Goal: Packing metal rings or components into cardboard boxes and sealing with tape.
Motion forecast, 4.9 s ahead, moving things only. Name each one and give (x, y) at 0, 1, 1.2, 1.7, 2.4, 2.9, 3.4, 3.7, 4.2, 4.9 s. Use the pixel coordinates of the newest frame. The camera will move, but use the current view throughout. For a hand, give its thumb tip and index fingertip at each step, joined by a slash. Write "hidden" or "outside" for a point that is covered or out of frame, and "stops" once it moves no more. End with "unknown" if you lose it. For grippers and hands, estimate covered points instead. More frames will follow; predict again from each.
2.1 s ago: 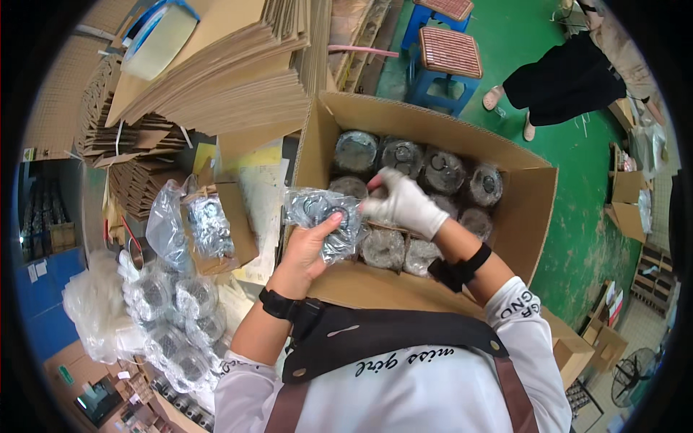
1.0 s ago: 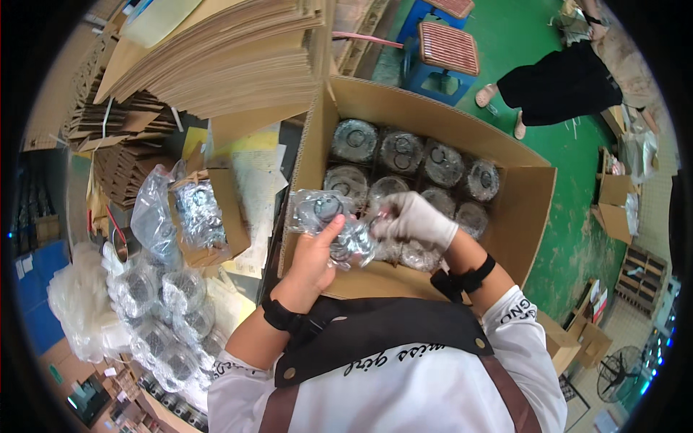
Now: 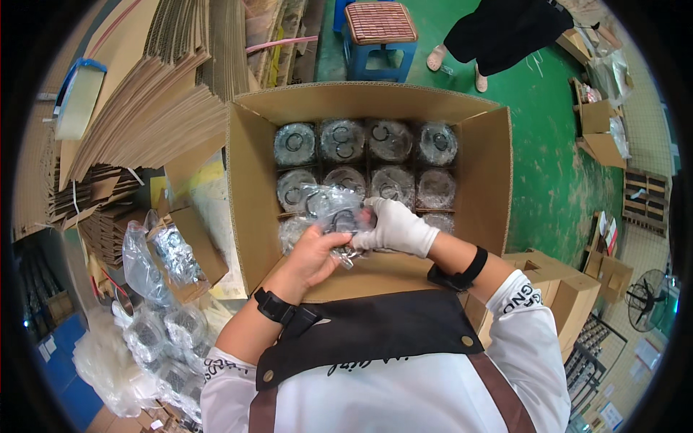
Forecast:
bunch of bagged metal rings: (338, 216) (343, 220) (342, 219) (316, 221) (303, 327) (278, 315) (202, 301) (190, 253) hidden hidden
blue tape dispenser with clear tape: (79, 100) (79, 100) (79, 100) (79, 100) (79, 100) (79, 100) (79, 100) (79, 100) (79, 100) (40, 187)
left hand: (346, 224)/(350, 216) (357, 234)/(361, 220) (352, 232)/(355, 222) (320, 231)/(325, 222) (296, 325)/(295, 322) (283, 323)/(285, 311) (199, 299)/(200, 289) (207, 268)/(196, 255) (62, 169)/(58, 160) (56, 231)/(36, 220)
right hand: (358, 235)/(370, 221) (367, 252)/(375, 239) (375, 245)/(379, 238) (333, 249)/(342, 228) (322, 200)/(327, 175) (345, 232)/(341, 214) (308, 227)/(308, 216) (286, 215)/(284, 192) (606, 97)/(595, 61) (595, 329)/(597, 320)

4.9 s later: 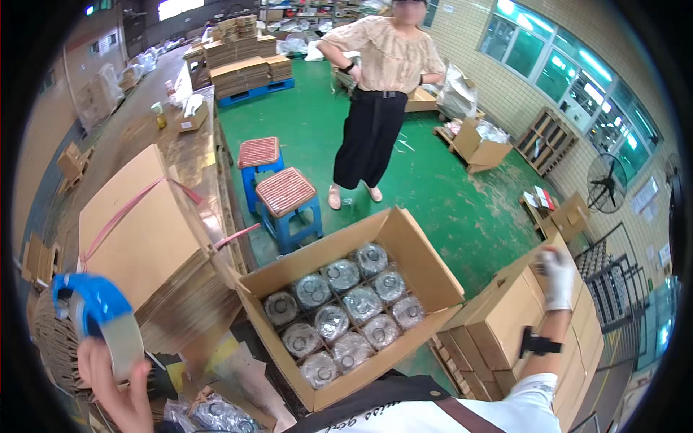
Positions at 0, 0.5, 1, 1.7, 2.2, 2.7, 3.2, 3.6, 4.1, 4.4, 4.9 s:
blue tape dispenser with clear tape: (103, 319) outside outside (213, 423) (225, 417) stops
utility knife: hidden hidden outside outside outside outside outside outside outside outside (274, 368)
left hand: (135, 358)/(106, 344) outside outside (243, 425)/(234, 425) outside outside outside outside outside outside outside
right hand: (548, 254)/(546, 250) (399, 342)/(389, 341) (407, 344)/(396, 344) outside/(324, 432) outside outside outside/(308, 429) outside outside outside outside

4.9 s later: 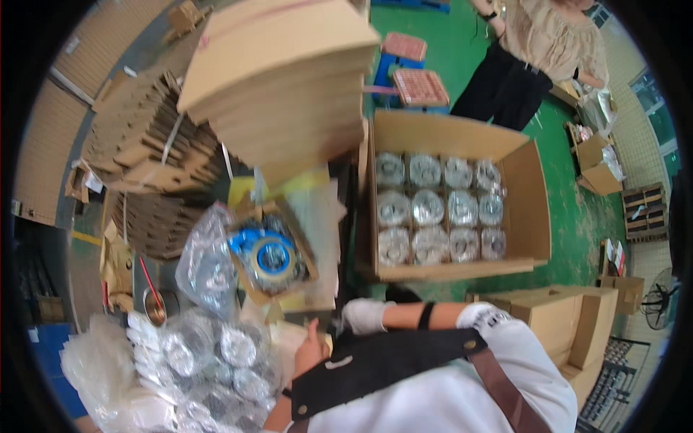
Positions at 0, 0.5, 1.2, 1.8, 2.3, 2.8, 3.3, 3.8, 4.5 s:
utility knife: (368, 213) (427, 79) (446, 145) (503, 223) (532, 277) (358, 312) (364, 321) (307, 319) hidden
pink plastic strap: (271, 17) (271, 17) (149, 46) hidden hidden hidden hidden (115, 54) (115, 54)
left hand: (327, 346)/(314, 320) (301, 30)/(292, 17) (142, 36)/(136, 52) (340, 340)/(316, 337) (337, 325)/(320, 319) (333, 330)/(316, 320) (330, 329)/(323, 313) (333, 339)/(320, 319) (217, 120)/(205, 125)
right hand: (357, 327)/(354, 323) (418, 86)/(412, 99) (444, 154)/(433, 158) (457, 252)/(454, 248) (545, 276)/(545, 269) (371, 316)/(372, 316) (373, 324)/(372, 322) (346, 336)/(343, 325) (359, 35)/(373, 39)

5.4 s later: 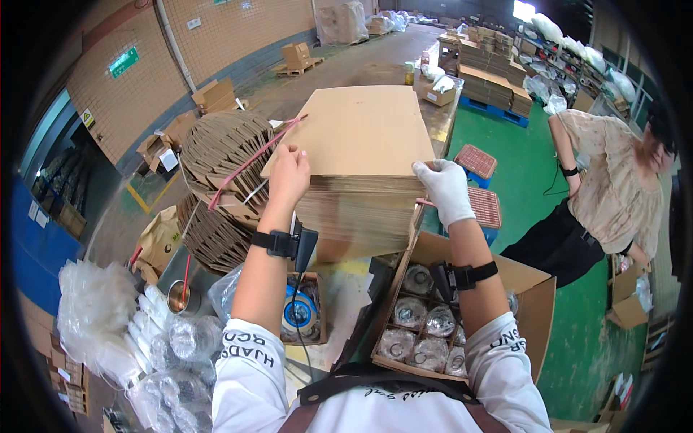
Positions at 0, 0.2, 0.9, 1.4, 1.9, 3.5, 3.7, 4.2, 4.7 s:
large cardboard box of wrapped parts: (455, 319) (455, 319) (455, 319) (455, 319) (459, 323) (443, 319) (443, 328) (455, 325) (456, 324)
blue tape dispenser with clear tape: (299, 311) (299, 311) (299, 311) (299, 311) (299, 311) (294, 308) (287, 312) (471, 324) (475, 331)
flat cardboard sheet: (355, 132) (352, 135) (434, 216) (466, 308) (460, 322) hidden hidden hidden hidden
left hand: (301, 153)/(296, 154) (309, 166)/(299, 158) (364, 306)/(377, 292) (388, 334)/(386, 305) (408, 297)/(396, 292) (435, 320)/(432, 306) (434, 316)/(426, 299) (437, 335)/(440, 309) (466, 309)/(471, 321)
right hand: (415, 168)/(421, 172) (410, 170)/(418, 173) (526, 209)/(519, 198) (541, 349)/(534, 336) (536, 339)/(551, 314) (302, 302)/(305, 283) (302, 305)/(304, 283) (483, 332)/(483, 316) (487, 334)/(487, 322)

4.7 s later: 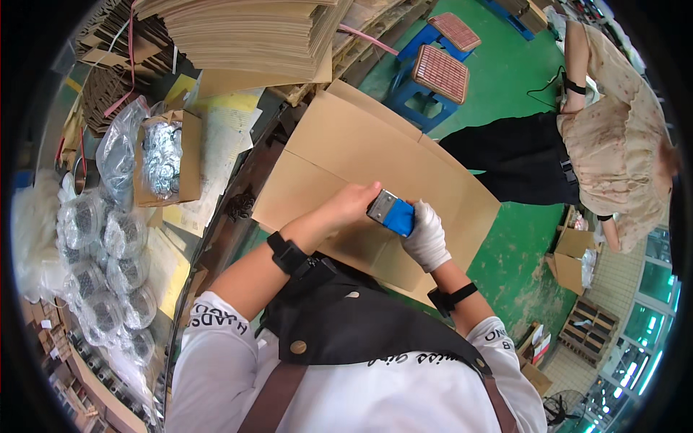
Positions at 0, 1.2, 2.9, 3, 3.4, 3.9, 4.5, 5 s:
large cardboard box of wrapped parts: (374, 195) (338, 172) (323, 176) (326, 176) (357, 189) (382, 205) (381, 198) (360, 188)
blue tape dispenser with clear tape: (391, 213) (326, 167) (301, 162) (302, 163) (334, 177) (467, 265) (476, 239) (225, 125)
left hand: (379, 179)/(386, 198) (301, 139)/(296, 139) (283, 138)/(297, 139) (281, 137)/(297, 140) (293, 136)/(275, 128) (432, 263)/(446, 239) (452, 275)/(453, 264) (236, 151)/(218, 150)
right hand: (407, 222)/(409, 206) (335, 184)/(335, 147) (316, 177)/(309, 147) (314, 178)/(312, 146) (344, 181)/(348, 189) (475, 267)/(472, 268) (471, 244)/(471, 244) (434, 245)/(440, 235)

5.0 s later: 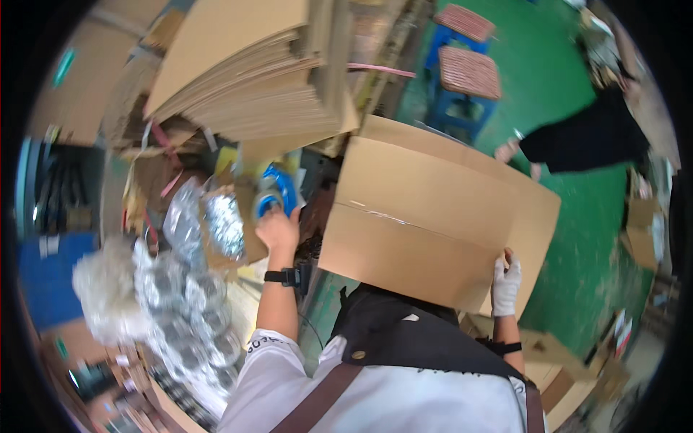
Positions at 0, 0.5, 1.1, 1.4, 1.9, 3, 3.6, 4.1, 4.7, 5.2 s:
large cardboard box of wrapped parts: (417, 222) (429, 232) (416, 265) (425, 264) (465, 330) (505, 382) (503, 384) (505, 381) (500, 386) (501, 403)
blue tape dispenser with clear tape: (277, 196) hidden hidden hidden hidden (305, 265) (305, 265) (305, 265) hidden hidden
left hand: (295, 210)/(279, 212) (360, 137)/(347, 141) (398, 148)/(395, 156) (436, 170)/(437, 179) (516, 216)/(508, 224) (565, 354)/(558, 352) (561, 362)/(555, 360) (562, 362)/(561, 359) (549, 369)/(564, 358) (494, 383)/(519, 376)
right hand: (496, 264)/(501, 253) (473, 271)/(460, 279) (442, 316)/(426, 310) (441, 305)/(431, 309) (448, 366)/(447, 364) (469, 376)/(472, 361) (466, 366)/(469, 354) (484, 353)/(499, 338) outside (460, 432)/(457, 425)

